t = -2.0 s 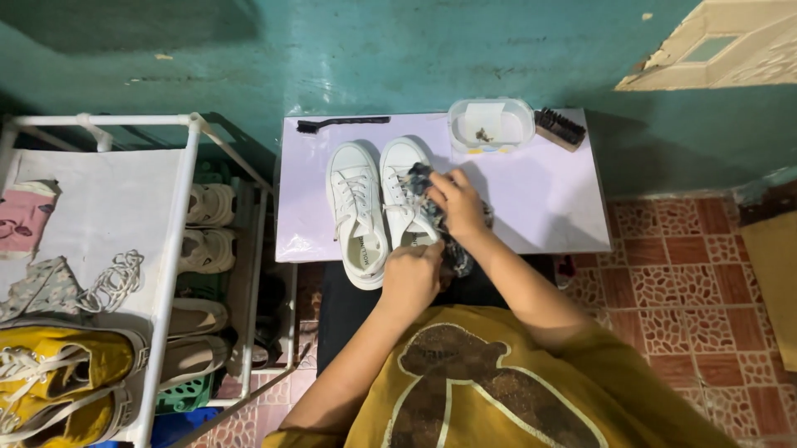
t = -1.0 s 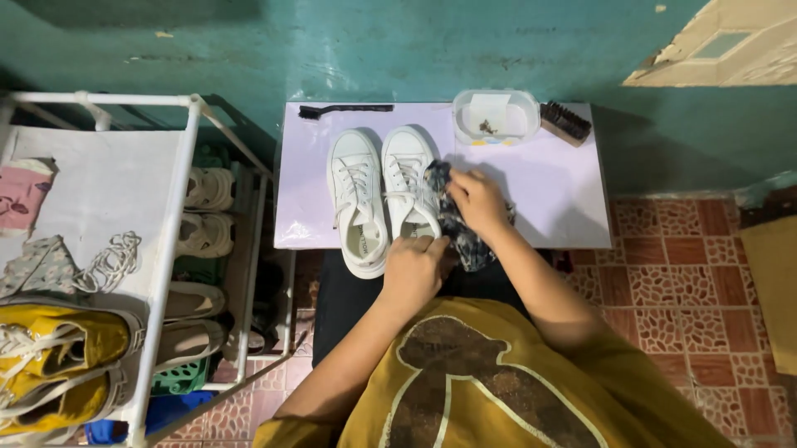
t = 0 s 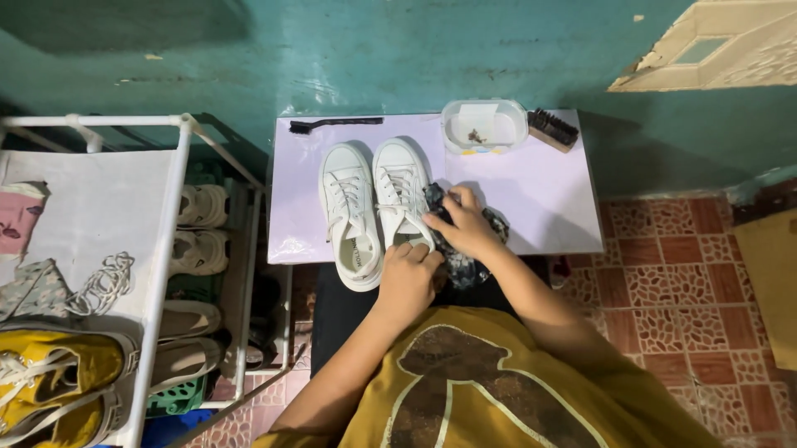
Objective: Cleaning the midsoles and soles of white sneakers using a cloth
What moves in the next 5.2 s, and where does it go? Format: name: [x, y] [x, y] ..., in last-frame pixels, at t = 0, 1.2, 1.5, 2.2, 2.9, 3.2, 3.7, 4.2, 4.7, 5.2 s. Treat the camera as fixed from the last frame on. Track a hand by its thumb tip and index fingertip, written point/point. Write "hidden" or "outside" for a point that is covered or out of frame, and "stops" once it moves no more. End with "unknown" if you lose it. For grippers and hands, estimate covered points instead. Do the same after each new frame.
dark floral cloth: [463, 243] [442, 207] [462, 259] [463, 239] [473, 234] [452, 249] [455, 248] [444, 241] [444, 249] [437, 242]
left hand: [425, 269]/[438, 262] [429, 267]/[437, 267] [430, 268]/[437, 269] [426, 272]/[429, 277] [425, 269]/[429, 278] [424, 268]/[430, 277] [425, 268]/[431, 277] [427, 271]/[424, 281] [424, 266]/[431, 271] [420, 264]/[427, 269]
right hand: [426, 219]/[442, 206] [428, 157]/[429, 151] [435, 216]/[432, 214] [438, 203]/[435, 186] [453, 206]/[438, 194] [435, 221]/[425, 206] [437, 219]/[424, 205] [435, 223]/[424, 204] [421, 243]/[407, 232] [405, 234]/[390, 222]

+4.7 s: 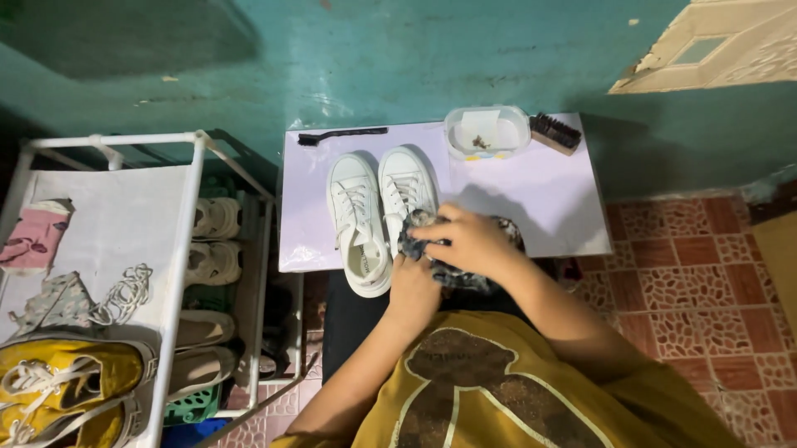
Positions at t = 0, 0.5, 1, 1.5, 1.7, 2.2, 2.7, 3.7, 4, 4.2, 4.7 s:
dark floral cloth: [451, 253] [444, 246] [419, 229] [427, 221] [431, 202] [413, 169] [447, 201] [459, 218] [434, 196] [442, 201] [466, 216]
right hand: [428, 247]/[414, 237] [413, 238]/[398, 227] [393, 222]/[381, 210] [408, 200]/[396, 187] [412, 179]/[406, 167] [397, 160]/[393, 150] [440, 165]/[433, 164] [433, 188]/[432, 180] [409, 190]/[385, 179] [419, 190]/[398, 182] [441, 192]/[426, 192]

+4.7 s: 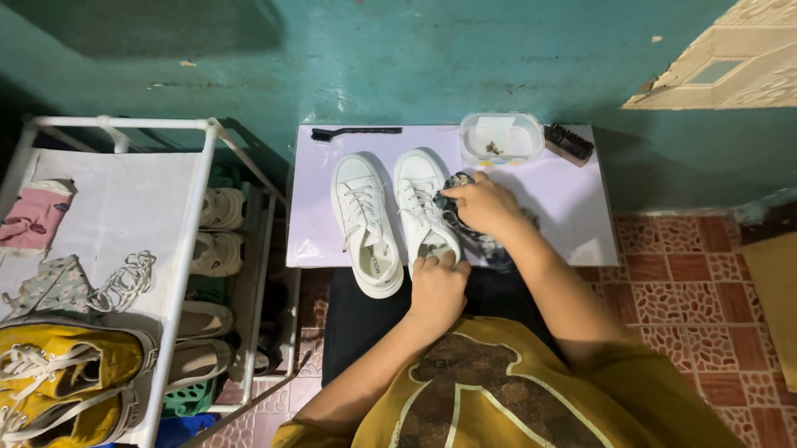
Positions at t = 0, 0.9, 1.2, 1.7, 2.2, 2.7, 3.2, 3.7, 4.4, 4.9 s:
dark floral cloth: [481, 224] [452, 224] [462, 218] [464, 237] [469, 238] [470, 245] [473, 244] [482, 254] [488, 253] [466, 246]
left hand: [450, 277]/[460, 273] [450, 278]/[462, 268] [453, 279]/[462, 266] [423, 245]/[416, 223] [422, 244]/[421, 242] [430, 239]/[424, 239] [430, 235]/[436, 220] [422, 247]/[433, 219] [421, 250]/[436, 213] [369, 251]/[369, 243]
right hand: [458, 199]/[441, 197] [438, 216]/[416, 212] [445, 210]/[431, 196] [433, 244]/[441, 207] [453, 227]/[460, 197] [448, 230]/[453, 196] [445, 231]/[451, 197] [459, 246]/[441, 241] [449, 254]/[442, 239] [434, 228]/[434, 218]

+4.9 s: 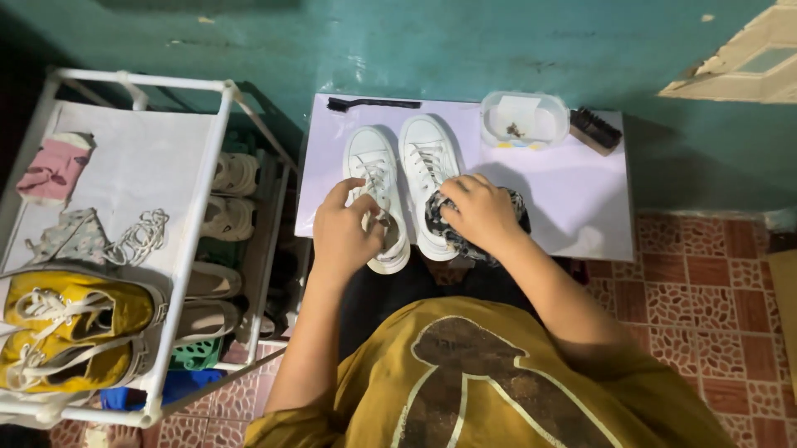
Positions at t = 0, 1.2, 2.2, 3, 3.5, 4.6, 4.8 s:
dark floral cloth: [473, 227] [437, 249] [425, 248] [477, 215] [477, 231] [490, 214] [485, 204]
left hand: [375, 224]/[375, 215] [385, 210]/[389, 204] [381, 213]/[379, 198] [453, 254]/[451, 236] [449, 248]/[450, 234] stops
right hand: [443, 206]/[443, 195] [429, 235]/[417, 216] [392, 229]/[389, 225] [461, 186]/[469, 158] [464, 200]/[458, 187] [483, 181]/[487, 175] [457, 165]/[455, 154]

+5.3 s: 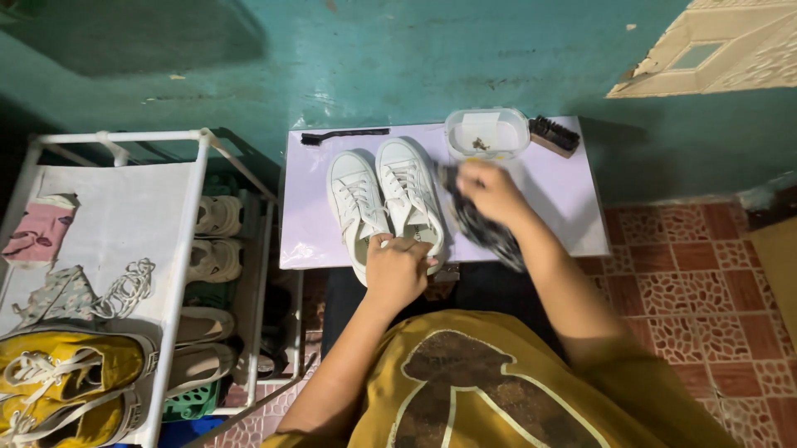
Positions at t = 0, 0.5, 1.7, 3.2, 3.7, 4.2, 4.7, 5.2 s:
dark floral cloth: [481, 220] [453, 233] [463, 252] [513, 230] [525, 222] [520, 218] [524, 214] [470, 227]
white sneaker: [410, 205] [409, 203] [406, 203] [409, 202] [416, 201] [332, 210] [349, 194] [371, 194]
white sneaker: [357, 217] [356, 212] [353, 211] [367, 200] [383, 205] [401, 200] [418, 173] [418, 173]
left hand: [429, 261]/[427, 249] [427, 262]/[430, 249] [431, 262]/[432, 253] [388, 224]/[401, 222] [407, 210]/[405, 216] [357, 157]/[331, 150] [350, 143]/[334, 129] [404, 233]/[353, 192]
right hand: [457, 184]/[455, 181] [440, 215]/[432, 207] [452, 228]/[437, 221] [492, 240]/[481, 219] [490, 218]/[483, 199] [520, 250]/[515, 231] [466, 194]/[469, 182] [467, 191]/[468, 182]

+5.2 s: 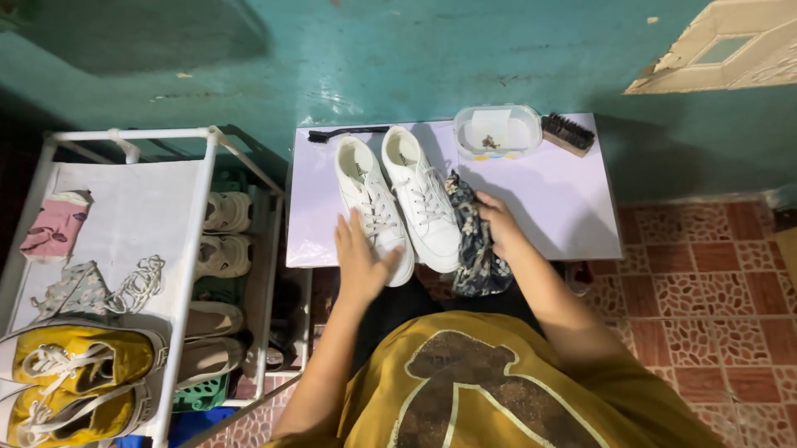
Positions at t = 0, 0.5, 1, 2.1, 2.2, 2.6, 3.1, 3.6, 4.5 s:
dark floral cloth: [476, 239] [492, 224] [467, 241] [457, 248] [457, 244] [457, 247] [490, 261] [460, 239] [454, 237]
left hand: [405, 251]/[354, 207] [449, 282]/[451, 234] [444, 271]/[441, 237] [437, 268]/[435, 255] [436, 269]/[434, 252] [407, 188]/[415, 169] [411, 174]/[399, 163] [416, 174]/[400, 166] outside
right hand: [472, 203]/[475, 192] [492, 197]/[487, 176] [458, 207]/[459, 193] [436, 232]/[427, 216] [439, 223]/[430, 207] [423, 236]/[424, 223] [472, 249]/[461, 237] [445, 234]/[433, 212] [442, 237]/[432, 213]

